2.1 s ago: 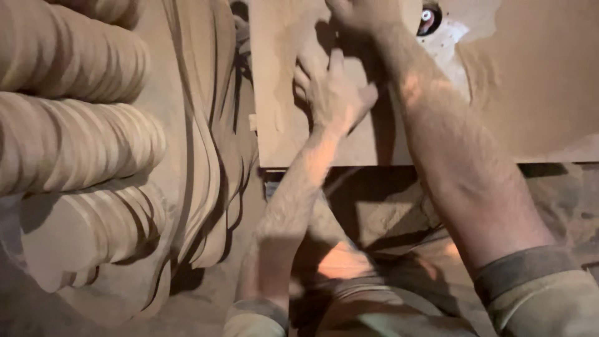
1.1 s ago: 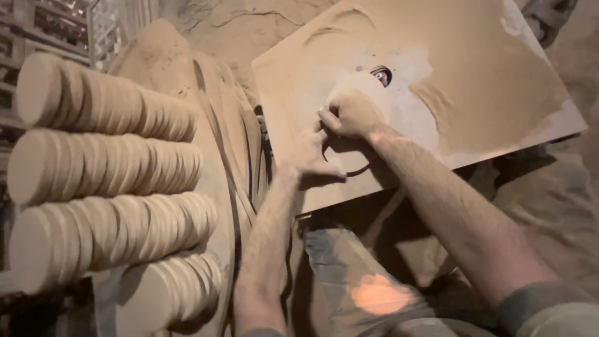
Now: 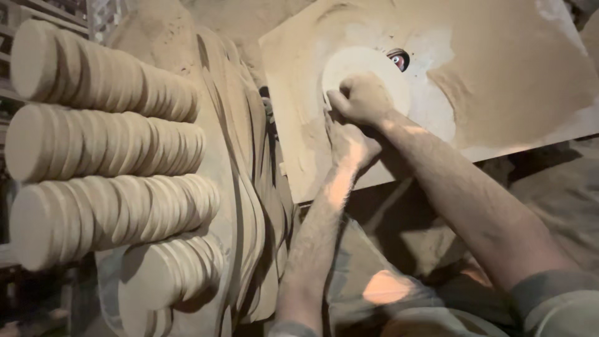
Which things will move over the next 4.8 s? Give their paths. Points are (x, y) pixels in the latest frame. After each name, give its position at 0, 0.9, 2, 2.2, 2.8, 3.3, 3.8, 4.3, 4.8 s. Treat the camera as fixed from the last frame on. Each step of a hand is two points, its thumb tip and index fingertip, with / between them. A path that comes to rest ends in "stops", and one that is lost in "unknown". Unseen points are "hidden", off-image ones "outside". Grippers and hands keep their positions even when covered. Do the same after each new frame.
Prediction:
oval wooden disc: (367, 89) (374, 88) (365, 103) (364, 115) (356, 109) (363, 105) (372, 108) (366, 79) (364, 76)
left hand: (390, 130)/(366, 106) (359, 134)/(354, 71) (369, 139)/(339, 125) (354, 173)/(338, 141) (375, 134)/(344, 108) (384, 143)/(354, 121) (369, 164)/(355, 136) (368, 128)/(359, 119) (352, 125)/(338, 82)
right hand: (330, 90)/(344, 99) (332, 98)/(336, 101) (334, 82)/(349, 93) (338, 91)/(355, 102) unknown

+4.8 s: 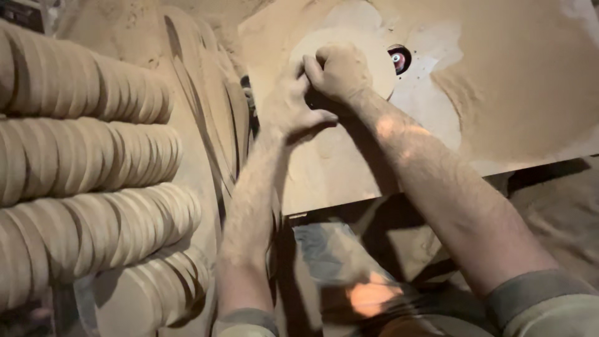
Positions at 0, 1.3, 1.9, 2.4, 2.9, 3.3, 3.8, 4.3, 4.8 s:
oval wooden disc: (343, 67) (366, 105) (358, 109) (343, 60) (343, 58) (373, 164) (375, 209) (367, 229) (358, 234)
left hand: (329, 122)/(315, 73) (357, 129)/(326, 112) (349, 176)/(342, 128) (366, 115)/(345, 88) (358, 128)/(341, 99) (377, 230)/(366, 203) (328, 277)/(311, 246) (322, 308)/(314, 281) (308, 315)/(297, 287)
right hand: (305, 57)/(319, 68) (324, 83)/(338, 92) (314, 96)/(328, 96) (300, 57)/(310, 64) (304, 71)/(317, 79) (364, 249)/(363, 222) (407, 269)/(401, 244) (421, 277)/(380, 259) (407, 263)/(375, 260)

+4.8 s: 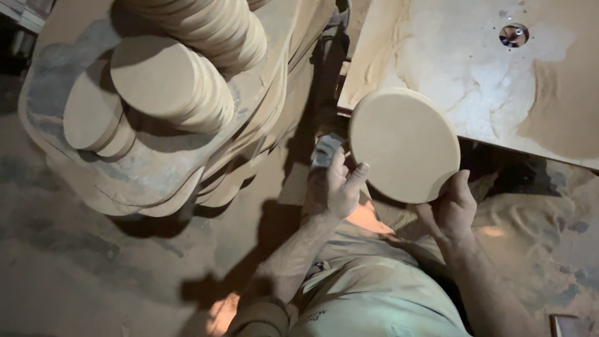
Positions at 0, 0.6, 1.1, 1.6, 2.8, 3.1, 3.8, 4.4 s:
oval wooden disc: (404, 146) (129, 61) (174, 122) stops
oval wooden disc: (93, 106) (93, 106) (93, 106) (87, 43) (467, 224) (522, 227) (503, 208) (508, 179)
left hand: (367, 165)/(361, 141) (67, 90)/(57, 70) (93, 10)/(76, 7) (76, 68)/(72, 77) (475, 199)/(477, 172) (546, 252)/(543, 201) (535, 278)/(524, 205) (532, 240)/(518, 184)
right hand: (468, 169)/(434, 159) (373, 179)/(362, 177) (373, 181)/(367, 178) (368, 183)/(365, 180) (504, 250)/(533, 219) (556, 247)/(547, 217) (500, 216)/(489, 204) (537, 207)/(511, 185)

